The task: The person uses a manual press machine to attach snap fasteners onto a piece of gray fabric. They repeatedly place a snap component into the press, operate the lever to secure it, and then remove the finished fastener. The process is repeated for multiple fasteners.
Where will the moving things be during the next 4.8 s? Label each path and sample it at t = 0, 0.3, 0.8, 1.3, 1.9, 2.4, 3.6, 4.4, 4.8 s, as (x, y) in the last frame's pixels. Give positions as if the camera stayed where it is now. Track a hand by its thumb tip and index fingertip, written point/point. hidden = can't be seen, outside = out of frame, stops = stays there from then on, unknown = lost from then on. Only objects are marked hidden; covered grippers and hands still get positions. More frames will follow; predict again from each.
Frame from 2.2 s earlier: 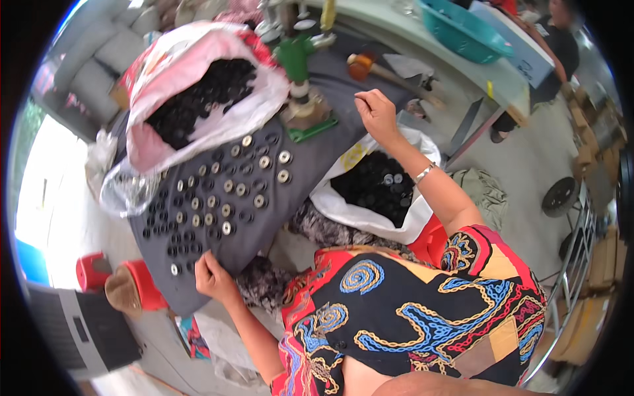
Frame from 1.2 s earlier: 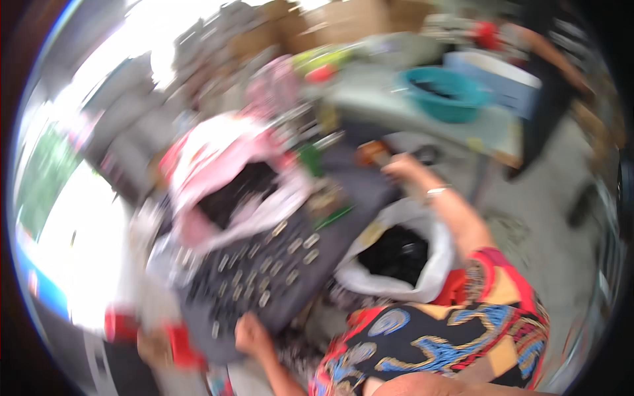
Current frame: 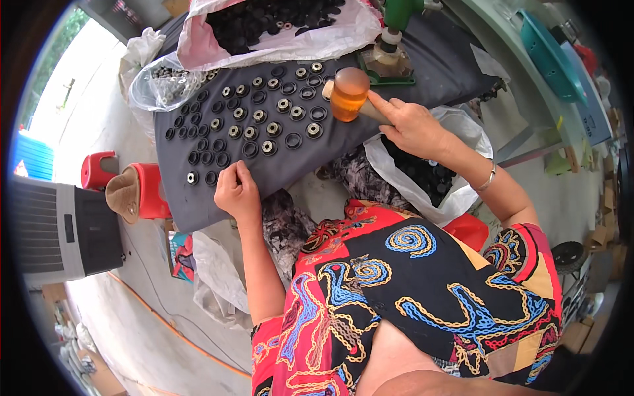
amber-headed mallet with wooden handle: (374, 109) (374, 107) (358, 104) (340, 124) (322, 98) (302, 80) (278, 99) (288, 140) (260, 108)
right hand: (385, 129)/(370, 90) (385, 128)/(370, 91) (368, 126)/(351, 81) (358, 140)/(336, 105) (338, 112)/(314, 75) (320, 94)/(304, 62) (298, 110)/(275, 80) (317, 150)/(287, 122) (287, 119)/(259, 85)

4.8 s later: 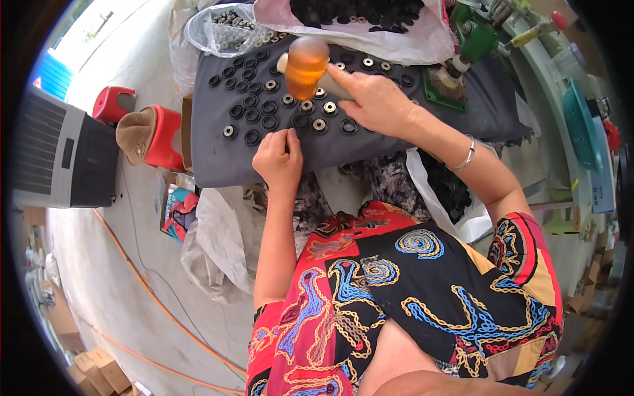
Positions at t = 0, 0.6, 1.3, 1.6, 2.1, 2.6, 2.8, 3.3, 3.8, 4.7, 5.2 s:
amber-headed mallet with wooden handle: (333, 83) (320, 78) (291, 70) (243, 104) (299, 33) (320, 41) (324, 49) (345, 38) (362, 56) (409, 50) (416, 60)
right hand: (346, 103)/(332, 63) (331, 93)/(318, 60) (301, 80)/(286, 57) (266, 116)/(240, 86) (307, 46)/(295, 20) (329, 53)/(315, 26) (333, 61)/(322, 35) (348, 54)/(338, 27) (369, 66)/(361, 44) (410, 59)/(409, 37) (415, 71)/(416, 45)

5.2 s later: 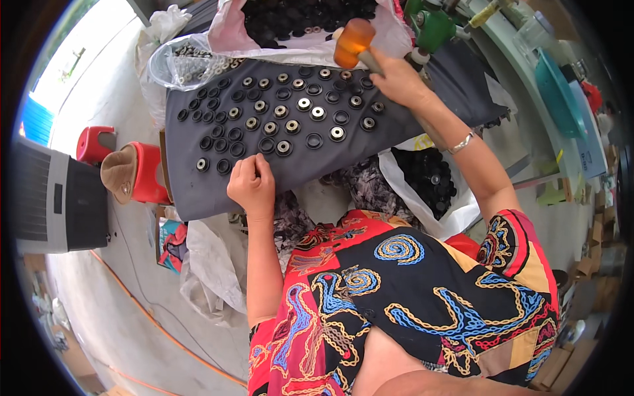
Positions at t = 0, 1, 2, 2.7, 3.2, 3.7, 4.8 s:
amber-headed mallet with wooden handle: (372, 63) (384, 97) (393, 124) (359, 133) (338, 107) (473, 121) (472, 91)
left hand: (257, 156)/(258, 162) (254, 155)/(254, 161) (253, 156)/(254, 163) (254, 156)/(254, 160) (254, 153)/(255, 160) (253, 161)/(253, 164) (308, 150)/(312, 133)
right hand: (373, 75)/(370, 48) (389, 111)/(384, 78) (401, 139)/(394, 100) (370, 152)/(355, 113) (344, 118)/(332, 87) (465, 125)/(464, 115) (518, 39)/(514, 33)

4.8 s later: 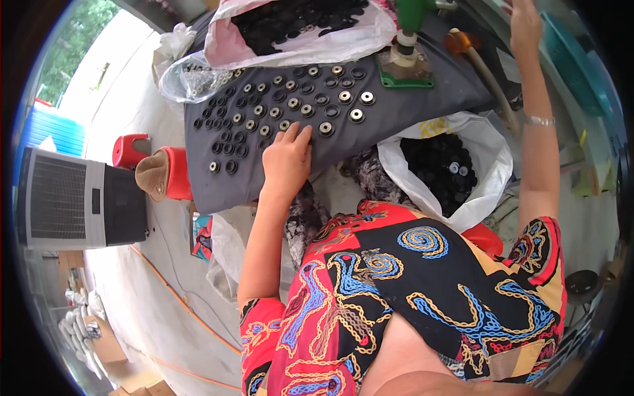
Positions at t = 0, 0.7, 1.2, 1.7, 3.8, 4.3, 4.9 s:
black plastic cap: hidden (311, 134) (319, 136) (343, 110) hidden hidden hidden
black disc with metal centre: (326, 128) hidden hidden (345, 112) hidden hidden hidden
black plastic cap: (265, 145) hidden hidden hidden (262, 157) (259, 172) (274, 150)
left hand: (304, 146)/(306, 130) (324, 134)/(314, 121) (326, 138)/(323, 123) (356, 108)/(346, 82) (260, 164)/(264, 152) (267, 170)/(260, 163) (287, 157)/(283, 143)

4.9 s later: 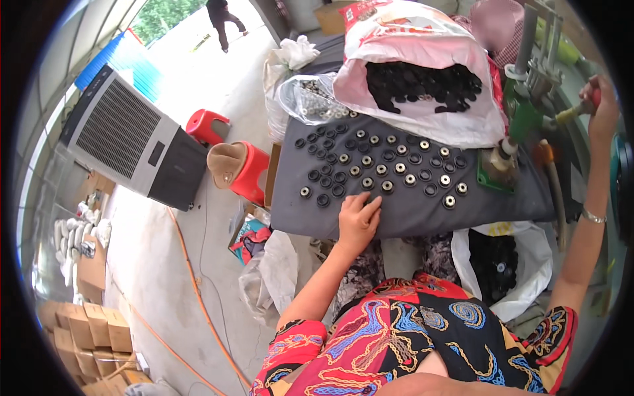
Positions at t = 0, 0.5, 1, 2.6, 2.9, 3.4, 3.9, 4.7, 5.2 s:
black plastic cap: (369, 201) (368, 205) (473, 160) hidden hidden hidden hidden hidden hidden
black plastic cap: (323, 200) (323, 200) (323, 200) hidden (318, 203) (317, 211) (301, 195) (297, 199) (491, 157)
black disc with metal centre: (306, 191) (306, 191) (306, 191) (306, 191) (306, 191) (306, 191) (302, 194) (295, 198) (491, 156)
left hand: (375, 210)/(377, 197) (375, 212)/(377, 201) (477, 169)/(472, 141) (322, 208)/(320, 202) (323, 207)/(322, 199) (318, 214)/(315, 201) (306, 194)/(302, 184) (307, 196)/(301, 185) (490, 164)/(485, 136)

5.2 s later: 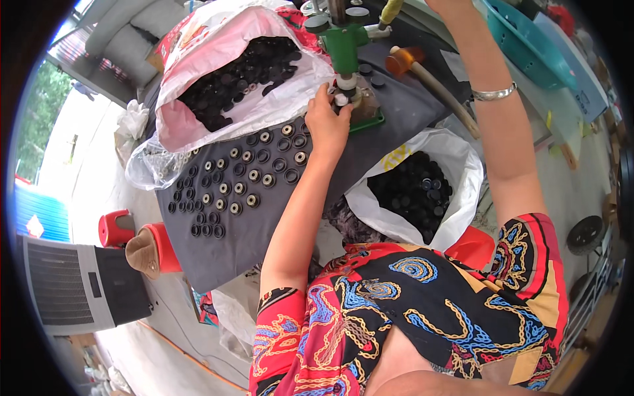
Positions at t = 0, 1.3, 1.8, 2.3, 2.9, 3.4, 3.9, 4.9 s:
press lever with red knob: (390, 12) hidden hidden hidden hidden hidden (393, 20) (400, 34)
black plastic cap: (291, 175) (298, 179) (293, 194) (315, 172) (317, 173) (309, 163) (337, 95) hidden
black disc with metal centre: (314, 175) (314, 175) (314, 175) (316, 172) (319, 174) (310, 165) (338, 97) hidden
left hand: (347, 108)/(325, 85) (298, 186)/(297, 173) (297, 192)/(292, 182) (319, 179)/(317, 165) (323, 181)/(323, 167) (320, 163)/(309, 143) (347, 98)/(321, 77) (319, 157)/(327, 144)
right hand: outside outside outside outside outside outside outside (451, 2)/(438, 22)

